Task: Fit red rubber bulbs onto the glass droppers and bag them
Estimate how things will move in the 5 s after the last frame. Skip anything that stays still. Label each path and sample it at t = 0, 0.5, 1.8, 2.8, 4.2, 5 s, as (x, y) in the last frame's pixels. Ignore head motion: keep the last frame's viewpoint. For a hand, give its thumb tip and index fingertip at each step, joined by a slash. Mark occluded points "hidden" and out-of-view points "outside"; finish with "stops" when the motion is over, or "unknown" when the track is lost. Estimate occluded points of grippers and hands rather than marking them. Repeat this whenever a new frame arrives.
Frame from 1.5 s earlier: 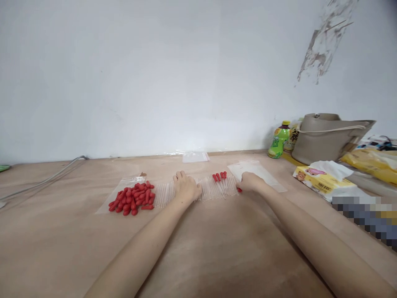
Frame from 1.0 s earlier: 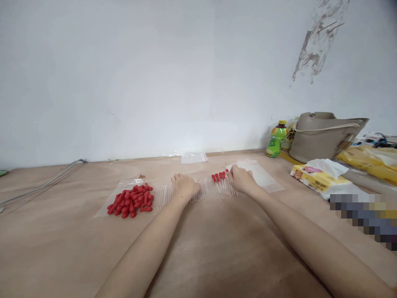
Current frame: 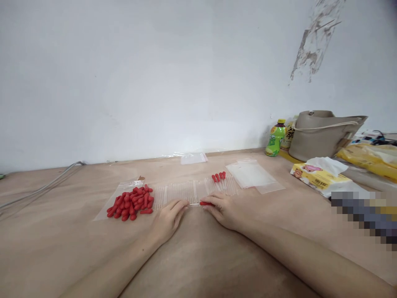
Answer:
red rubber bulb: (205, 204) (205, 206) (205, 207) (208, 210) (207, 211) (228, 169)
clear glass dropper tube: (194, 204) (195, 207) (195, 208) (197, 212) (195, 213) (233, 176)
left hand: (185, 208)/(190, 206) (185, 212)/(193, 207) (184, 213)/(193, 207) (188, 216)/(193, 211) (189, 214)/(192, 218) (193, 218)/(198, 217)
right hand: (206, 206)/(200, 203) (206, 208)/(200, 208) (204, 210)/(201, 209) (206, 214)/(204, 214) (204, 215)/(201, 214) (226, 173)/(225, 169)

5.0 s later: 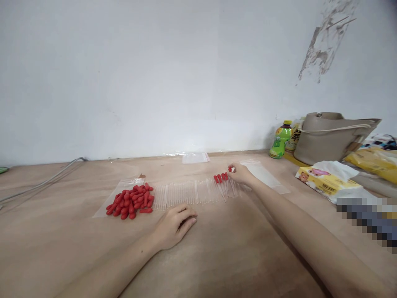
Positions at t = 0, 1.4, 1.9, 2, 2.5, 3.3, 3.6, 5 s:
clear glass dropper tube: (236, 177) (234, 186) stops
clear glass dropper tube: hidden hidden (206, 200) (206, 201) (205, 202) (210, 196) (209, 198) (204, 214)
left hand: (194, 218)/(199, 218) (195, 218)/(201, 217) (183, 205)/(183, 207) (167, 192)/(167, 195) (154, 183)/(144, 181) (190, 215)/(192, 214) (196, 216)/(200, 214) (196, 218)/(200, 218)
right hand: (229, 173)/(228, 169) (234, 176)/(238, 181) (214, 206)/(212, 206) (214, 205)/(212, 206) (213, 206)/(212, 207) (218, 200)/(217, 202) (217, 200)/(215, 201) (213, 214)/(206, 216)

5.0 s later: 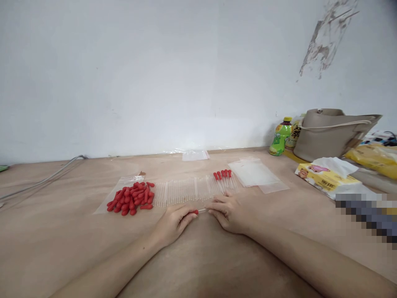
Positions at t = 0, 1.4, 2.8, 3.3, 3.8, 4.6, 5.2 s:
red rubber bulb: (194, 213) (191, 214) (235, 172) stops
clear glass dropper tube: (203, 210) (203, 212) (239, 181) (237, 183) (235, 184) hidden hidden
red rubber bulb: hidden hidden hidden hidden hidden (151, 178) (186, 200)
left hand: (195, 214)/(200, 214) (195, 216)/(198, 215) (192, 215)/(197, 205) (192, 215)/(198, 207) (193, 215)/(198, 208) (150, 185)/(153, 186) (184, 202)/(188, 201)
right hand: (212, 211)/(206, 212) (209, 211)/(209, 216) (237, 178)/(242, 183) (236, 182)/(237, 185) (232, 173)/(235, 179) (213, 204)/(210, 203) (215, 202)/(212, 203)

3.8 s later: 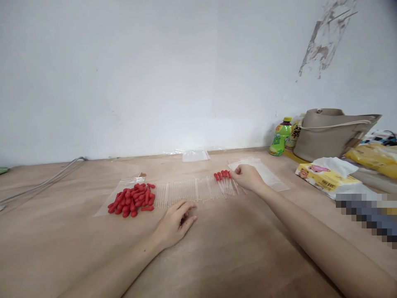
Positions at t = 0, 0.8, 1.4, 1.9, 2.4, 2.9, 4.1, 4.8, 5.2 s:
red rubber bulb: hidden (151, 180) (187, 201) (190, 207) (193, 216) (191, 215) (189, 215) (192, 213) (235, 166)
clear glass dropper tube: hidden (205, 199) (205, 200) (203, 205) (204, 212) (204, 212) (202, 213) (204, 210) (240, 174)
left hand: (194, 217)/(199, 210) (151, 187)/(154, 188) (185, 203)/(189, 202) (192, 209)/(191, 206) (195, 216)/(200, 218) (196, 216)/(198, 217) (195, 217)/(197, 214) (194, 216)/(196, 205) (191, 215)/(195, 205)
right hand: (232, 173)/(236, 180) (214, 205)/(211, 205) (216, 204)/(213, 205) (214, 209)/(210, 209) (213, 212)/(210, 213) (213, 211)/(213, 216) (210, 212)/(210, 215) (210, 209)/(212, 212) (239, 173)/(243, 181)

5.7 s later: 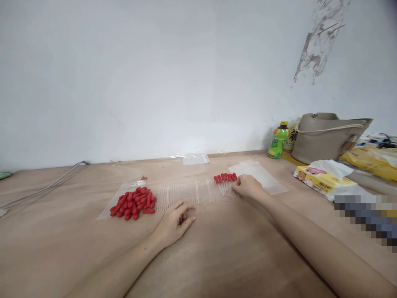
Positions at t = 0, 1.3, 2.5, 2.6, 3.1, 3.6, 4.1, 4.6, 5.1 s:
red rubber bulb: hidden hidden (188, 203) (189, 205) (190, 208) (191, 217) (189, 213) (191, 218) (193, 219)
clear glass dropper tube: hidden (208, 197) (206, 203) (205, 203) (202, 206) (203, 214) (203, 211) (203, 216) (204, 217)
left hand: (192, 217)/(196, 210) (164, 193)/(163, 194) (191, 208)/(184, 210) (191, 209)/(185, 208) (193, 212)/(194, 207) (196, 218)/(198, 221) (194, 214)/(197, 212) (196, 220)/(199, 218) (197, 222)/(199, 215)
right hand: (236, 185)/(238, 188) (220, 204)/(214, 204) (215, 206)/(209, 204) (213, 206)/(208, 204) (209, 210)/(203, 208) (212, 213)/(209, 216) (210, 211)/(210, 212) (209, 215)/(208, 218) (210, 217)/(213, 219)

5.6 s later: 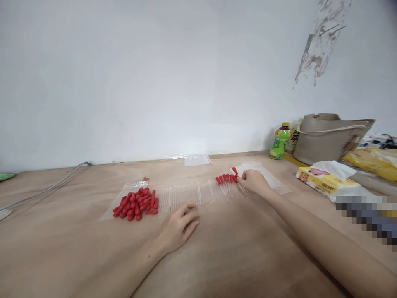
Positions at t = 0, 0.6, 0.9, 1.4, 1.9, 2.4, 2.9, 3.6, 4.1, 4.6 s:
red rubber bulb: hidden hidden hidden hidden hidden hidden (173, 191) (193, 206) (195, 208) (196, 216)
clear glass dropper tube: hidden hidden hidden hidden (212, 196) (211, 196) (211, 199) (207, 204) (206, 206) (206, 214)
left hand: (196, 222)/(201, 218) (195, 220)/(198, 220) (195, 221)/(198, 220) (194, 218)/(196, 219) (152, 183)/(153, 183) (146, 192)/(149, 195) (173, 192)/(174, 186) (192, 209)/(198, 206) (196, 211)/(198, 208) (199, 217)/(202, 222)
right hand: (240, 178)/(242, 182) (236, 186)/(239, 190) (235, 186)/(237, 188) (234, 183)/(237, 187) (222, 203)/(216, 199) (221, 203)/(215, 200) (222, 203)/(217, 203) (217, 207)/(213, 206) (217, 209)/(211, 208) (215, 213)/(209, 215)

